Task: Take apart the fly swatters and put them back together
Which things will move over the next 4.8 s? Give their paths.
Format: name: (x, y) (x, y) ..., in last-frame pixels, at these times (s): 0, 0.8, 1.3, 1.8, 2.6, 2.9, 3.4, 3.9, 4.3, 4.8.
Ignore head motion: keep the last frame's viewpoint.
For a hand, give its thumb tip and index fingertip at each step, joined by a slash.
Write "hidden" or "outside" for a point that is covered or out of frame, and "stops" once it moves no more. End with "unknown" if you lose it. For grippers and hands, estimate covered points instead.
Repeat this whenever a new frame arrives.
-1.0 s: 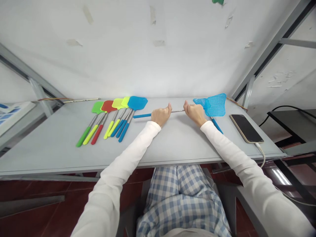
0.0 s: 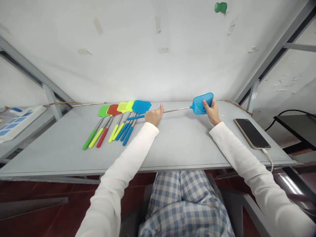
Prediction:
blue telescopic fly swatter: (173, 111) (180, 107) (182, 110) (183, 105) (197, 118) (203, 118) (221, 120) (223, 121) stops
blue telescopic fly swatter: (134, 122) (134, 122) (134, 122) (134, 122) (134, 122) (135, 121) (146, 120) (178, 117) (179, 117) (173, 114)
left hand: (160, 107)/(159, 112) (151, 105)/(149, 112) (167, 110)/(164, 114) (174, 113)/(175, 117) (157, 115)/(153, 111) (140, 113)/(139, 111) (152, 113)/(151, 110) (175, 117)/(176, 116) (174, 118)/(171, 117) (171, 116)/(168, 114)
right hand: (203, 100)/(204, 99) (212, 98)/(211, 98) (200, 100)/(201, 98) (190, 108)/(189, 117) (197, 119)/(200, 120) (203, 119)/(207, 117) (213, 121)/(215, 120) (178, 121)/(175, 116) (185, 116)/(182, 114) (189, 111)/(187, 111)

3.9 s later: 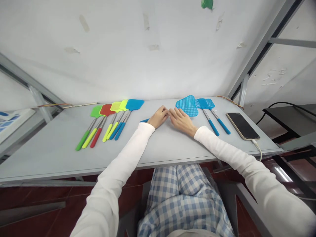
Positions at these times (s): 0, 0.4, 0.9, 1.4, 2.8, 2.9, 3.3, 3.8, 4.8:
blue telescopic fly swatter: (170, 113) (172, 113) (166, 110) (167, 110) (174, 108) (173, 107) (173, 106) (172, 109) (174, 114)
left hand: (169, 114)/(170, 113) (168, 115)/(165, 115) (165, 113)/(162, 112) (166, 113)/(162, 114) (157, 108)/(154, 113) (153, 107)/(150, 112) (152, 107)/(149, 111) (145, 107)/(142, 114) (169, 111)/(166, 116)
right hand: (172, 118)/(169, 113) (179, 112)/(177, 111) (182, 108)/(181, 107) (185, 107)/(183, 107) (191, 101)/(194, 102) (195, 99)/(198, 101) (203, 97)/(205, 101) (204, 97)/(206, 104) (177, 108)/(180, 111)

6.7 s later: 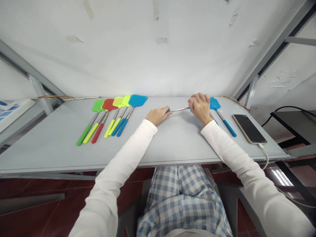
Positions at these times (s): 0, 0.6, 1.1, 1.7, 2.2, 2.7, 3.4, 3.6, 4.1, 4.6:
blue telescopic fly swatter: (181, 109) (177, 105) (176, 106) (177, 109) (181, 108) (177, 106) (175, 104) (176, 108) (174, 106) (170, 103)
left hand: (172, 113)/(168, 112) (167, 109)/(166, 107) (170, 110)/(169, 109) (172, 111)/(171, 109) (169, 106)/(165, 110) (161, 105)/(159, 110) (146, 101)/(144, 109) (158, 105)/(155, 110) (162, 105)/(158, 109) (143, 101)/(139, 109)
right hand: (190, 100)/(188, 101) (185, 107)/(181, 103) (187, 105)/(182, 103) (178, 109)/(178, 108) (180, 104)/(185, 106) (185, 102)/(189, 107) (194, 98)/(198, 105) (187, 101)/(192, 109) (194, 98)/(197, 105) (205, 95)/(207, 103)

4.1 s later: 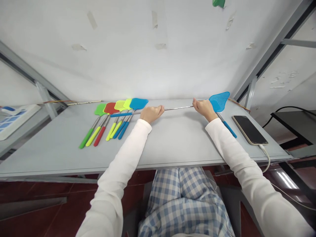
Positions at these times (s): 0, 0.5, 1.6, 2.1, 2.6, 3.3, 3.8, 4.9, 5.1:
blue telescopic fly swatter: (174, 109) (170, 105) (172, 109) (173, 110) (181, 107) (178, 112) (166, 104) (164, 99) (171, 94)
left hand: (162, 107)/(158, 112) (143, 104)/(139, 112) (135, 103)/(134, 111) (154, 104)/(152, 110) (153, 105)/(150, 111) (158, 105)/(156, 112) (137, 101)/(140, 109) (141, 102)/(146, 111) (156, 106)/(159, 114)
right hand: (193, 101)/(196, 107) (204, 97)/(207, 105) (210, 99)/(211, 106) (192, 103)/(195, 109) (202, 100)/(204, 107) (180, 108)/(183, 113) (196, 97)/(196, 96) (195, 98)/(195, 100) (186, 103)/(185, 107)

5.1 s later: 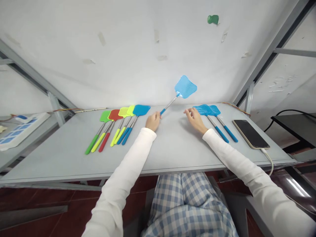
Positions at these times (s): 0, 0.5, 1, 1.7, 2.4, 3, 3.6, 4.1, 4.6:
blue telescopic fly swatter: (172, 101) (193, 115) (199, 123) stops
blue telescopic fly swatter: (134, 122) (134, 122) (134, 124) (178, 118) (174, 112) (180, 113) (186, 116) (171, 113) (176, 112)
left hand: (158, 112)/(161, 119) (158, 115)/(157, 115) (137, 118)/(138, 116) (176, 122)/(177, 117) (162, 116)/(163, 114) (165, 119)/(166, 116) (166, 117)/(164, 119) (140, 114)/(139, 121) (140, 112)/(140, 118)
right hand: (186, 109)/(185, 112) (189, 112)/(191, 119) (198, 121)/(201, 116) (182, 118)/(178, 117) (193, 108)/(192, 107) (188, 114)/(188, 115) (183, 114)/(187, 117) (202, 105)/(205, 111) (206, 103)/(208, 110)

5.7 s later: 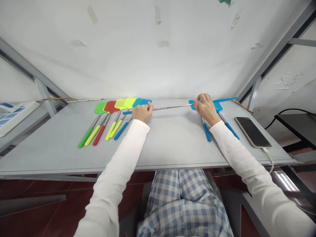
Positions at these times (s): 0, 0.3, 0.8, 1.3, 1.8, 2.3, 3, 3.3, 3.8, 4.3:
blue telescopic fly swatter: (178, 106) (172, 105) (177, 111) (173, 111) (178, 115) (185, 111) (184, 108) (184, 95) (185, 114) (191, 118)
left hand: (149, 103)/(149, 110) (143, 102)/(143, 111) (157, 106)/(155, 112) (156, 105)/(154, 112) (170, 108)/(167, 115) (157, 107)/(155, 115) (154, 102)/(157, 113) (159, 104)/(161, 115) (158, 109)/(158, 114) (141, 112)/(140, 110)
right hand: (194, 100)/(194, 104) (216, 92)/(210, 96) (220, 93)/(210, 103) (194, 101)/(197, 108) (186, 105)/(191, 113) (207, 95)/(206, 103) (203, 96)/(201, 100) (188, 105)/(187, 106) (183, 116)/(186, 122) (191, 118)/(194, 111)

